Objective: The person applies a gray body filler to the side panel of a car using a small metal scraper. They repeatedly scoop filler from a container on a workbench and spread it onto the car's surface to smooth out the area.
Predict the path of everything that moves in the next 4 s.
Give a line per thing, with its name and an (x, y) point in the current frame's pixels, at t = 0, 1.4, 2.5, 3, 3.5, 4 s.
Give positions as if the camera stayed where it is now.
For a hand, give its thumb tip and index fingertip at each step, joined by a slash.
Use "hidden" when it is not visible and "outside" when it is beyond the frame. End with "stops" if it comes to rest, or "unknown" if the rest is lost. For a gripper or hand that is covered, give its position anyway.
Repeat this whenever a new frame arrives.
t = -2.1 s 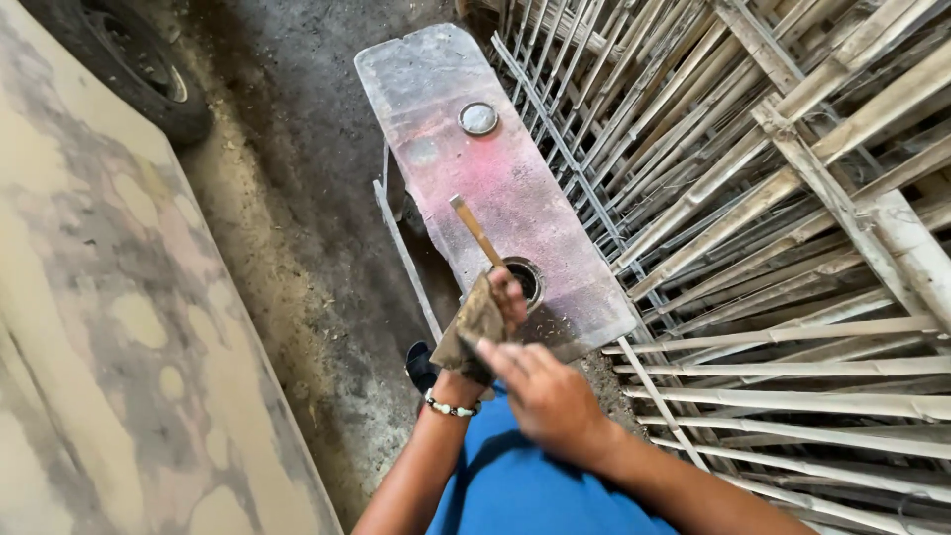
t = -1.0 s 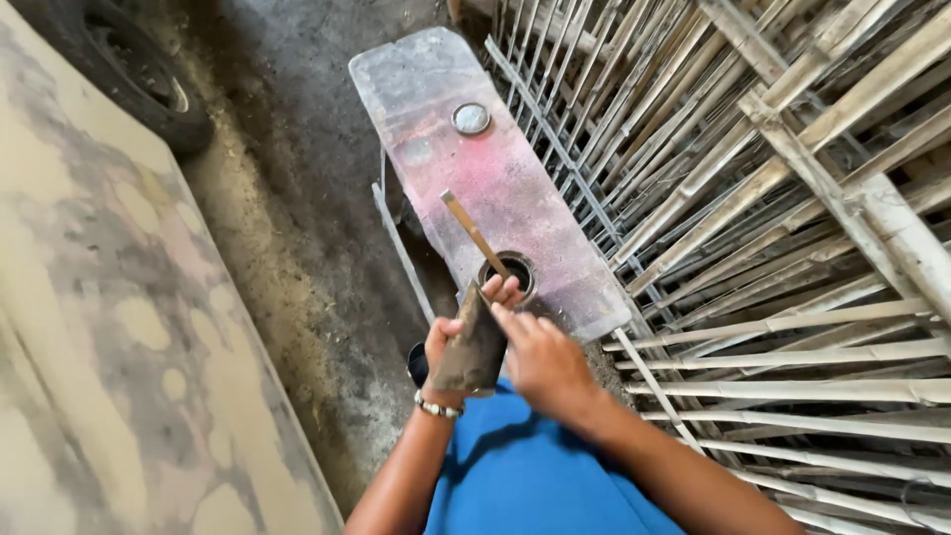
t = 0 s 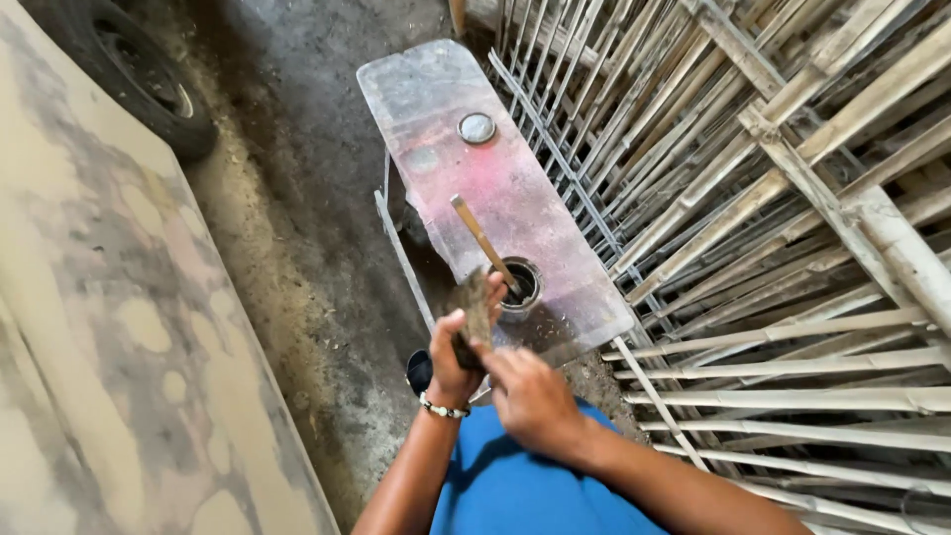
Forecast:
wide metal scraper, mottled with filler: (474, 305) (505, 380) (463, 357) (462, 374) (466, 369) (461, 365)
metal scraper with dark grip edge: (468, 351) (549, 305) (561, 305) (572, 330) (565, 356) (580, 355)
long wooden stir stick: (486, 245) (486, 245) (486, 245) (519, 275) (521, 291) (527, 292)
left hand: (457, 318)/(488, 283) (492, 359)/(506, 350) (440, 356)/(439, 348) (447, 374)/(447, 374) (447, 364)/(441, 358) (434, 359)/(445, 359)
right hand: (501, 378)/(478, 335) (559, 263)/(546, 277) (528, 254)/(524, 252) (521, 285)/(535, 291) (541, 298)/(532, 299) (551, 300)/(540, 299)

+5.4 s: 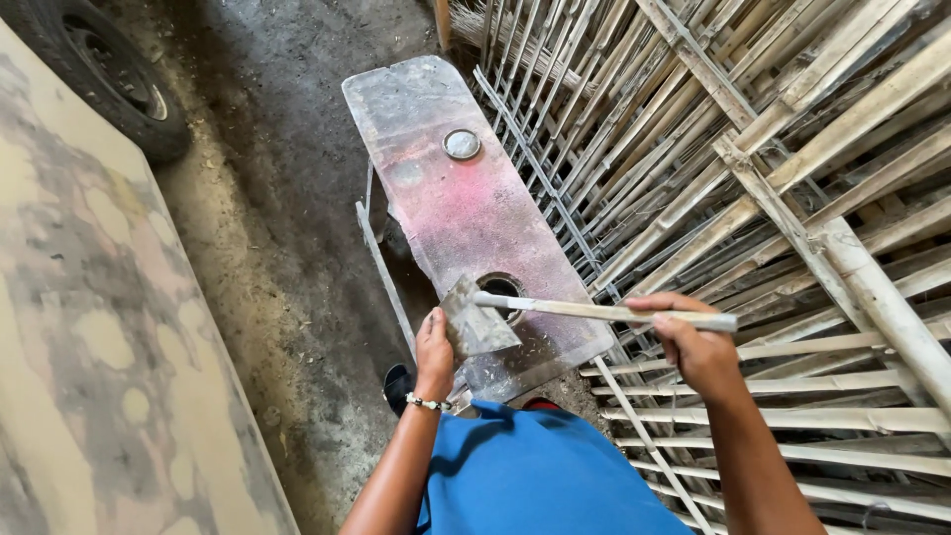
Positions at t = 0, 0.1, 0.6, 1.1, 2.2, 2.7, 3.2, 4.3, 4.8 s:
wide metal scraper, mottled with filler: (475, 321) (480, 317) (477, 310) (477, 311) (473, 317) (472, 329) (466, 333) outside outside
metal scraper with dark grip edge: (662, 398) (670, 401) (709, 469) (711, 476) (690, 414) (606, 368) (587, 414) (419, 462) outside
long wooden stir stick: (603, 312) (597, 320) (602, 357) (604, 371) (617, 323) (578, 306) (583, 312) stops
left hand: (436, 311)/(454, 314) (438, 306)/(457, 306) (441, 300)/(460, 302) (443, 302)/(461, 307) (435, 308)/(452, 308) (436, 317)/(452, 320) (431, 321)/(446, 317) outside/(334, 530) outside
right hand: (660, 322)/(633, 307) (645, 335)/(622, 321) (658, 398)/(632, 376) (664, 411)/(639, 386) (692, 323)/(665, 329) (602, 293)/(592, 304) (592, 356)/(575, 381) (447, 460)/(425, 450) (459, 509)/(452, 500)

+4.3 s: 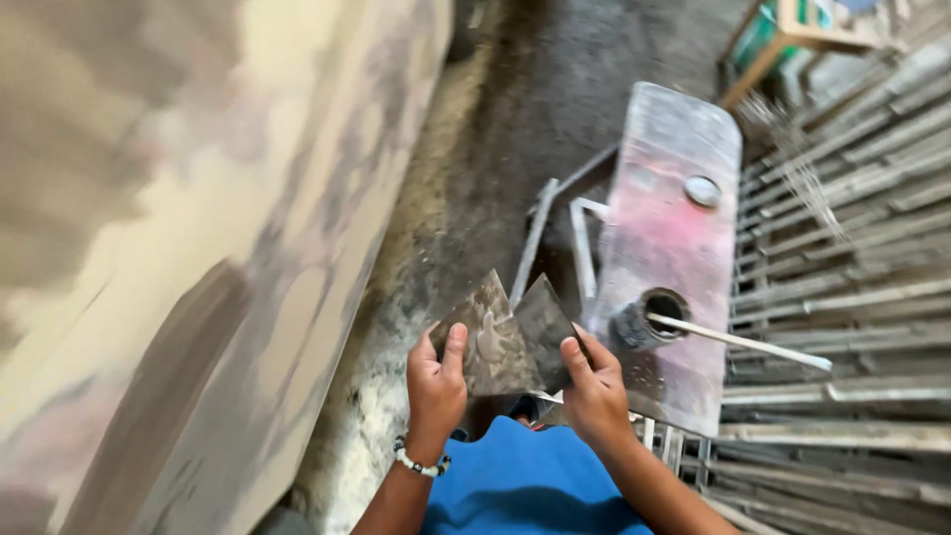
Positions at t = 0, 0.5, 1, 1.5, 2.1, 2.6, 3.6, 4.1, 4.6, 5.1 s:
wide metal scraper, mottled with filler: (487, 342) (387, 360) (341, 407) (356, 427) (372, 489) (361, 475) (270, 492) outside (247, 471) (245, 491)
metal scraper with dark grip edge: (545, 330) (524, 410) (432, 400) (416, 396) (372, 338) (374, 407) (315, 456) outside (70, 521) outside
left hand: (459, 328)/(463, 320) (336, 368)/(349, 349) (324, 428)/(345, 412) (388, 463)/(342, 429) outside/(367, 489) (309, 534)/(327, 481) outside/(265, 497) outside/(203, 532) (228, 528)/(251, 471) outside/(231, 496)
right hand: (572, 343)/(553, 327) (543, 387)/(534, 380) (442, 382)/(430, 354) (411, 381)/(388, 355) (376, 323)/(349, 292) (399, 404)/(369, 383) (335, 447)/(294, 433) outside outside (52, 409)/outside

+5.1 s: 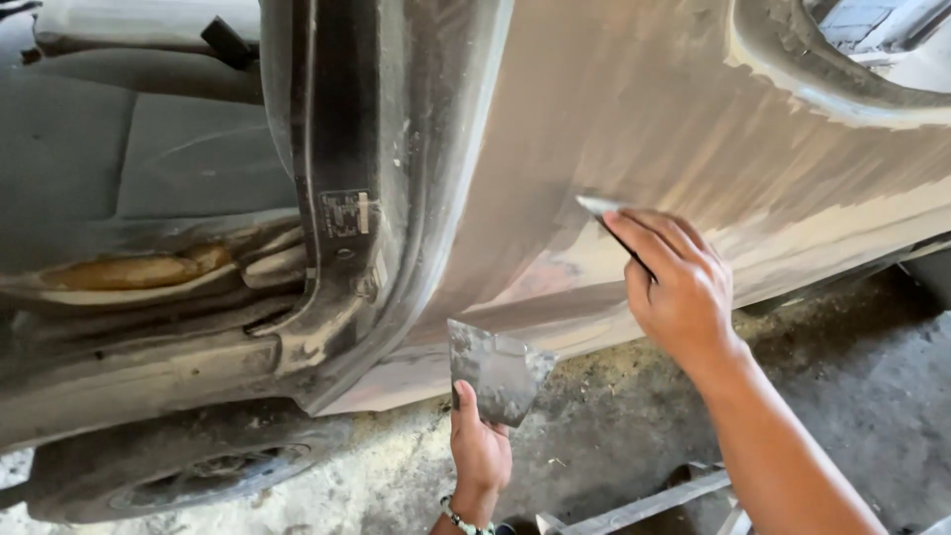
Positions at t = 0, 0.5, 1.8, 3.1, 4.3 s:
wide metal scraper, mottled with filler: (498, 372) (434, 404) (398, 417) (423, 420) (473, 379)
metal scraper with dark grip edge: (612, 226) (563, 249) (508, 319) (587, 236) (516, 377)
left hand: (455, 388)/(475, 362) (390, 417)/(406, 395) (352, 428)/(371, 400) (378, 424)/(398, 402) (457, 403)/(482, 379)
right hand: (635, 252)/(610, 221) (545, 262)/(540, 241) (495, 331)/(486, 314) (566, 249)/(565, 223) (518, 412)/(498, 371)

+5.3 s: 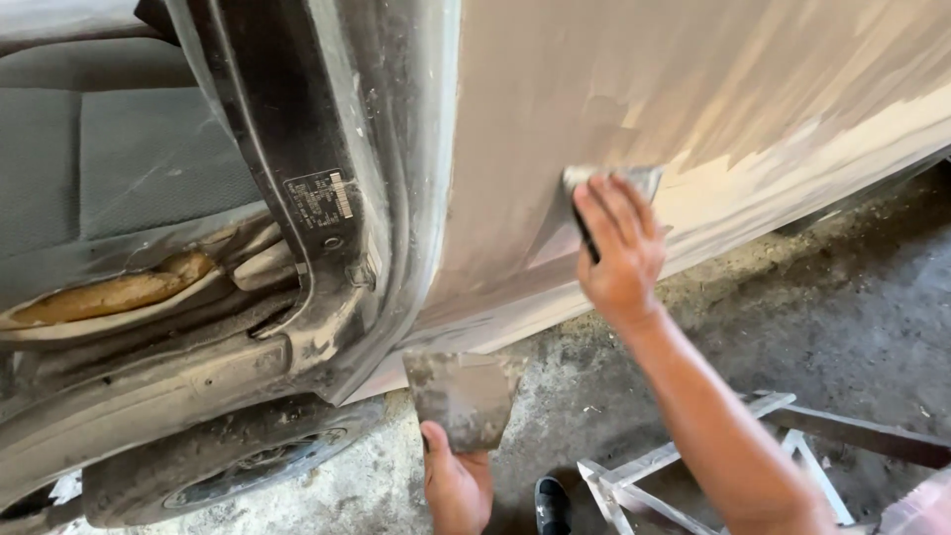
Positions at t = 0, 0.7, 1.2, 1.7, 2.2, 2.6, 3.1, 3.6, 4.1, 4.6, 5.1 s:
wide metal scraper, mottled with filler: (465, 398) (445, 409) (440, 415) (446, 412) (448, 406) (450, 408) (440, 403) (435, 423) (415, 430) (470, 417) (482, 418)
metal scraper with dark grip edge: (609, 196) (617, 175) (554, 276) (641, 169) (566, 272) (627, 150) (539, 288) (564, 184) (531, 282) (623, 181) (597, 247)
left hand: (421, 427)/(446, 389) (404, 435)/(424, 399) (397, 438)/(408, 404) (402, 435)/(420, 399) (408, 430)/(420, 396) (409, 432)/(427, 397) (398, 429)/(415, 393) (392, 448)/(414, 407) (368, 463)/(380, 421) (425, 437)/(446, 402) (440, 433)/(452, 402)
right hand: (580, 214)/(578, 191) (610, 202)/(593, 175) (540, 285)/(526, 267) (629, 193)/(616, 164) (568, 288)/(547, 270) (622, 175)/(602, 144) (538, 308)/(512, 287) (554, 203)/(519, 182) (535, 297)/(503, 280) (600, 198)/(587, 183) (586, 268)/(567, 249)

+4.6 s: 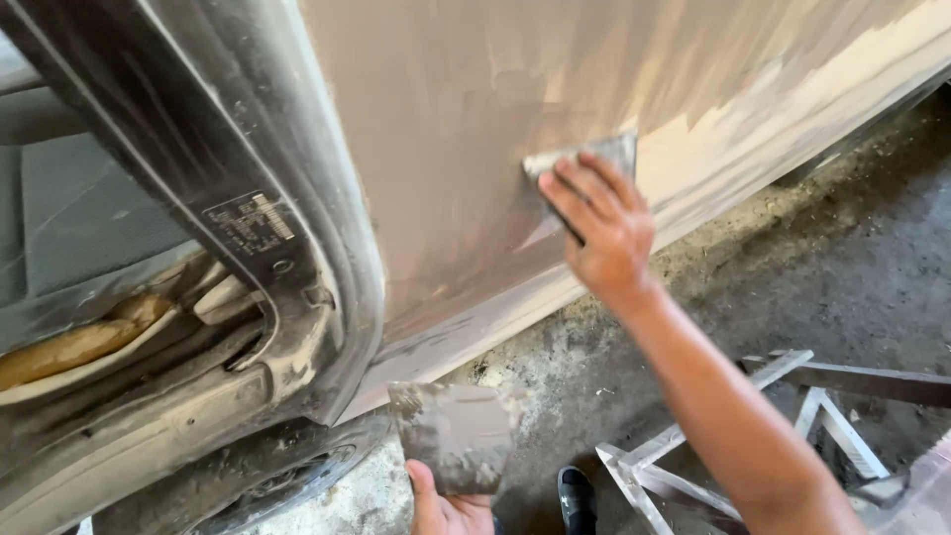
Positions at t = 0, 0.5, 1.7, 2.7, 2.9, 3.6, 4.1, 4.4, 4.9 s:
wide metal scraper, mottled with filler: (453, 434) (468, 432) (464, 439) (466, 426) (462, 432) (452, 439) (490, 393) (532, 367) (545, 357)
metal scraper with dark grip edge: (581, 174) (564, 244) (542, 268) (562, 189) (550, 156) (591, 177) (594, 315) (579, 349) (606, 388)
left hand: (406, 462)/(429, 419) (423, 455)/(437, 419) (420, 464)/(431, 425) (422, 454)/(432, 414) (417, 460)/(427, 420) (408, 467)/(421, 429) (450, 419)/(468, 379) (507, 397)/(518, 359) (528, 398)/(531, 359)
right hand: (560, 194)/(543, 180) (555, 267)/(533, 251) (531, 283)/(511, 268) (560, 218)/(531, 197) (540, 187)/(505, 160) (581, 204)/(562, 187) (600, 330)/(580, 297) (610, 385)/(581, 349) (621, 417)/(593, 384)

